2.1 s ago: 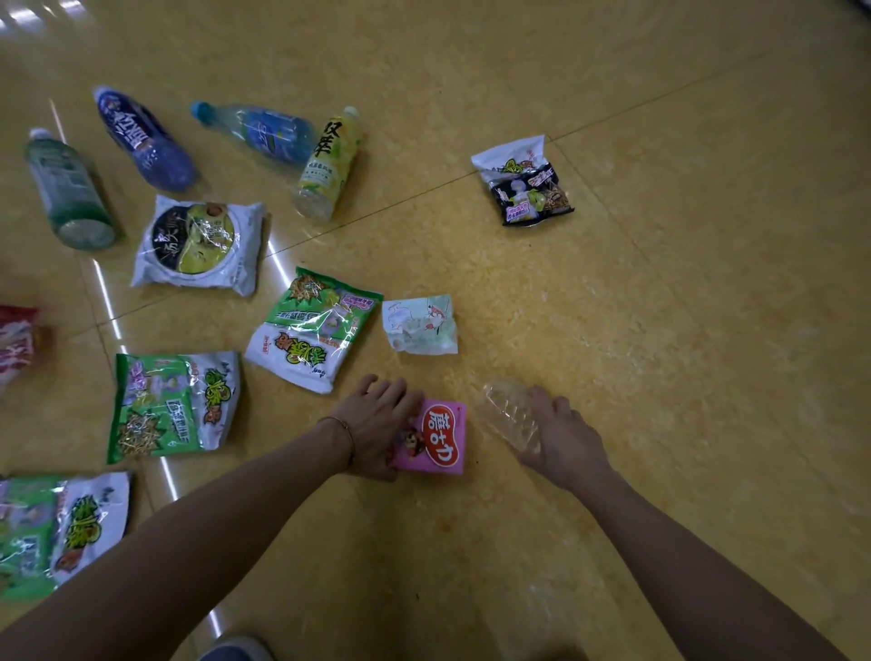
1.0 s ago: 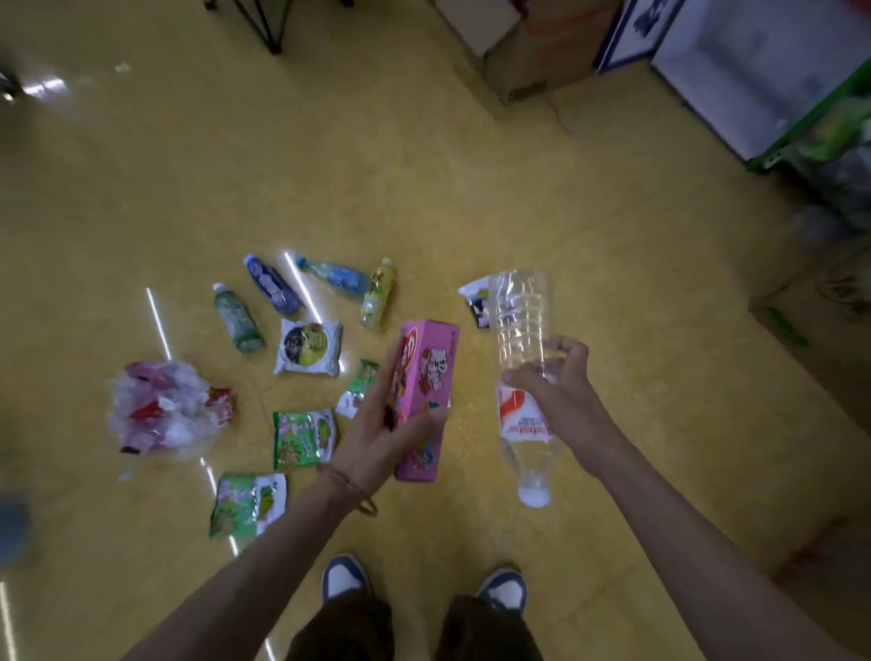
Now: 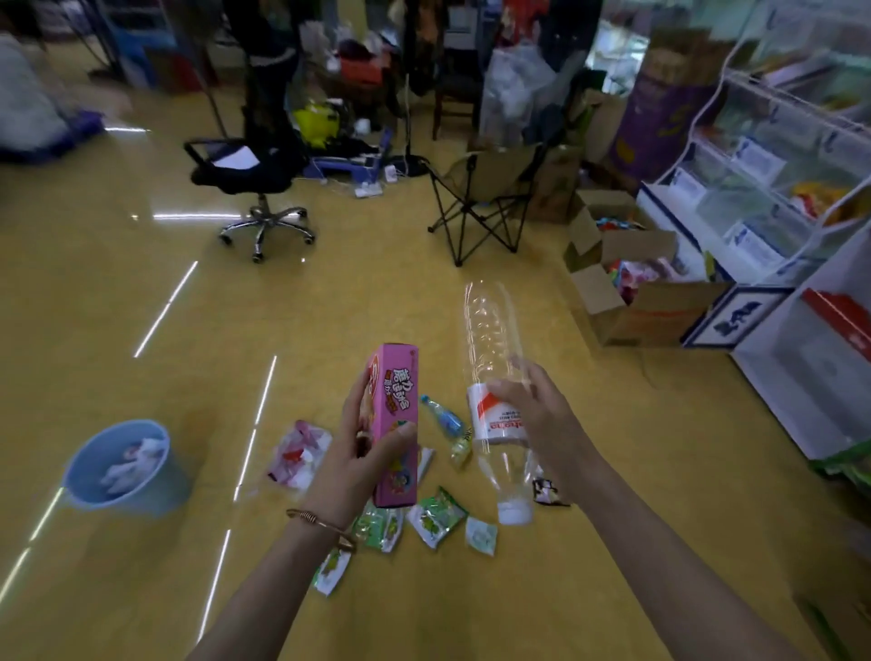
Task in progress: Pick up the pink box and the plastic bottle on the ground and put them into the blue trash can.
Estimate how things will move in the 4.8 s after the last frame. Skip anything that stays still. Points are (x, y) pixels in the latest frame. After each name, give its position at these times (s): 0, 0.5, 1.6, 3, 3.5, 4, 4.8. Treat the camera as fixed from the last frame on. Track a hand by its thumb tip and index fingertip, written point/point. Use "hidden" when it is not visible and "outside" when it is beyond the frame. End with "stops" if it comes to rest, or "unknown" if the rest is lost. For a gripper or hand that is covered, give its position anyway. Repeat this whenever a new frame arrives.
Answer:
pink snack box: (395, 423) outside outside outside (21, 384) (91, 439) (135, 463)
clear plastic bottle with red and white label: (497, 399) (180, 399) outside (1, 312) (75, 381) (131, 437) (172, 473)
left hand: (426, 430)/(373, 358) outside outside outside (26, 388)/(24, 363) (98, 438)/(96, 420) (136, 479)/(132, 449)
right hand: (487, 379)/(500, 353) (102, 397)/(179, 336) outside outside/(12, 307) (55, 379)/(87, 378) (111, 443)/(140, 441) (137, 488)/(174, 491)

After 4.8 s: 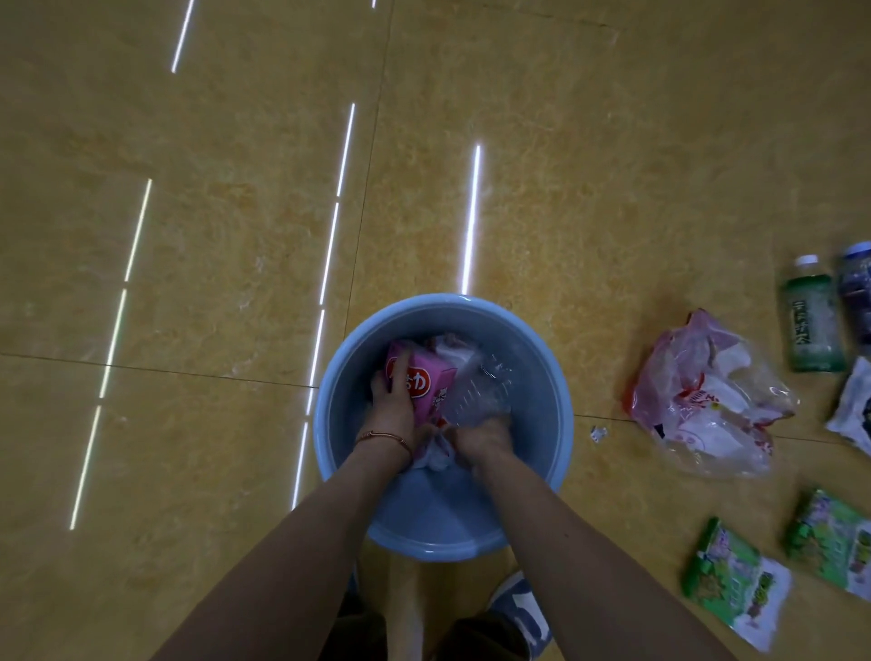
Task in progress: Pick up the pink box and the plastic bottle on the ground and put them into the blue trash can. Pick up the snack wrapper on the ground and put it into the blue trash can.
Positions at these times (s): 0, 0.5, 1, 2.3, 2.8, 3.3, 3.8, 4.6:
pink snack box: (421, 382) (421, 395) (437, 397) stops
left hand: (435, 424)/(402, 343) (438, 426)/(397, 340) (488, 433)/(442, 350) unknown
right hand: (429, 435)/(469, 423) (431, 440)/(449, 436) (482, 434)/(479, 456) unknown

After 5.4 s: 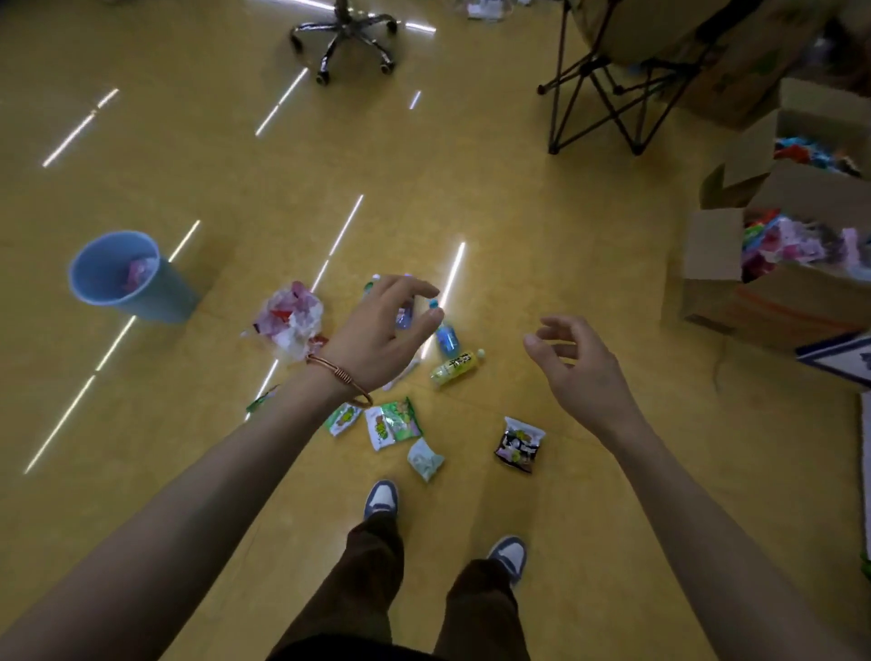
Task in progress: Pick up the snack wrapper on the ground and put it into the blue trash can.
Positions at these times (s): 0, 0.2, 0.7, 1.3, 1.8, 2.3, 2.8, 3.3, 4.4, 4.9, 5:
small pale green wrapper: (425, 459) (425, 459) (425, 459) (425, 459) (425, 459) (439, 460) (447, 446) (442, 418) outside outside outside
black and white snack bag: (520, 444) (520, 444) (520, 444) (520, 444) (520, 444) (516, 450) (509, 449) (483, 428) (150, 296) outside outside
left hand: (439, 311)/(439, 294) (456, 340)/(450, 323) (467, 375)/(464, 353) (453, 408)/(451, 382) (435, 471)/(445, 435) (432, 457)/(438, 442) (446, 447)/(445, 437) (442, 424)/(439, 417) outside/(31, 286) outside outside
right hand: (527, 333)/(537, 315) (538, 344)/(543, 325) (532, 377)/(540, 364) (494, 396)/(504, 384) (486, 432)/(501, 413) (497, 455)/(510, 413) (494, 437)/(505, 432) (478, 409)/(490, 412) (129, 197)/(197, 224) outside outside

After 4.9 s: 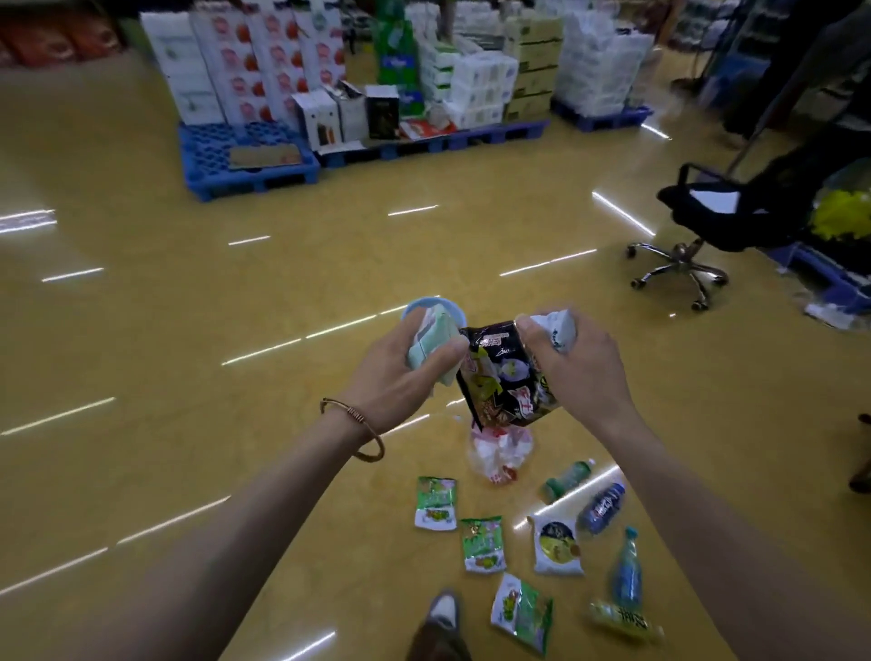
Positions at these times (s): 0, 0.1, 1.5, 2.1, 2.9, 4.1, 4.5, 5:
small pale green wrapper: (435, 341) (416, 316) (330, 127) (420, 138) (448, 189) (436, 311) (435, 314) (432, 317)
black and white snack bag: (512, 368) (485, 337) (379, 151) (448, 167) (468, 216) (435, 326) (431, 335) (429, 331)
left hand: (464, 337)/(451, 341) (446, 317)/(436, 322) (351, 147)/(347, 146) (424, 154)/(425, 160) (444, 203)/(449, 200) (432, 312)/(439, 313) (425, 326)/(439, 325) (423, 323)/(435, 324)
right hand: (525, 316)/(533, 336) (493, 287)/(500, 306) (410, 127)/(409, 145) (456, 158)/(460, 172) (484, 210)/(486, 221) (440, 324)/(445, 326) (443, 338)/(443, 332) (437, 330)/(439, 331)

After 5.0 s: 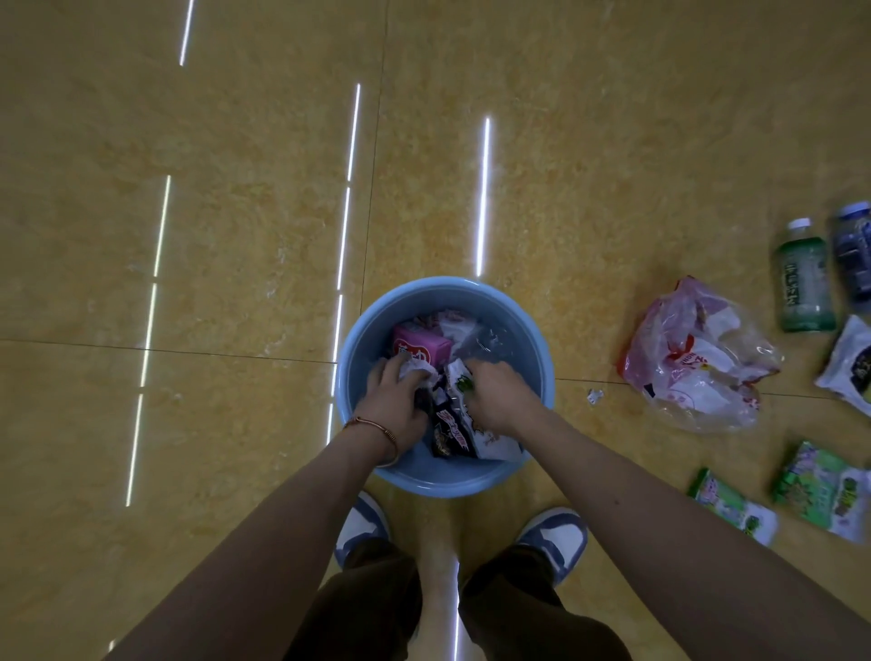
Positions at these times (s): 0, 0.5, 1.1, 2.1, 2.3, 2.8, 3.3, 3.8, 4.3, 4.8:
small pale green wrapper: (415, 372) (416, 380) (418, 390) stops
left hand: (419, 411)/(426, 367) (510, 368)/(471, 286) unknown
right hand: (477, 393)/(468, 378) (526, 327)/(546, 261) unknown

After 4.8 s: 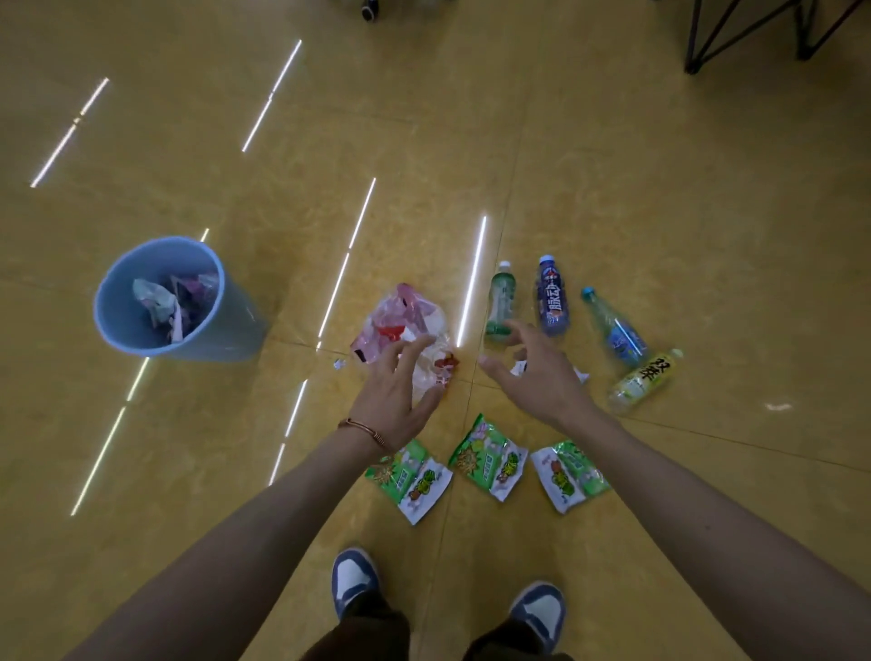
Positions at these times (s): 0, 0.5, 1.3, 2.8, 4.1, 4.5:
green and white snack bag: (410, 480) (410, 480) (416, 485) (422, 371) hidden hidden
green and white snack bag: (489, 457) (489, 457) (484, 462) (541, 345) hidden hidden
left hand: (446, 382)/(432, 333) (443, 452)/(446, 404) (405, 479)/(428, 438) (418, 384)/(393, 344) unknown
right hand: (481, 351)/(504, 315) (484, 429)/(499, 404) (475, 465)/(489, 418) (526, 298)/(564, 275) unknown

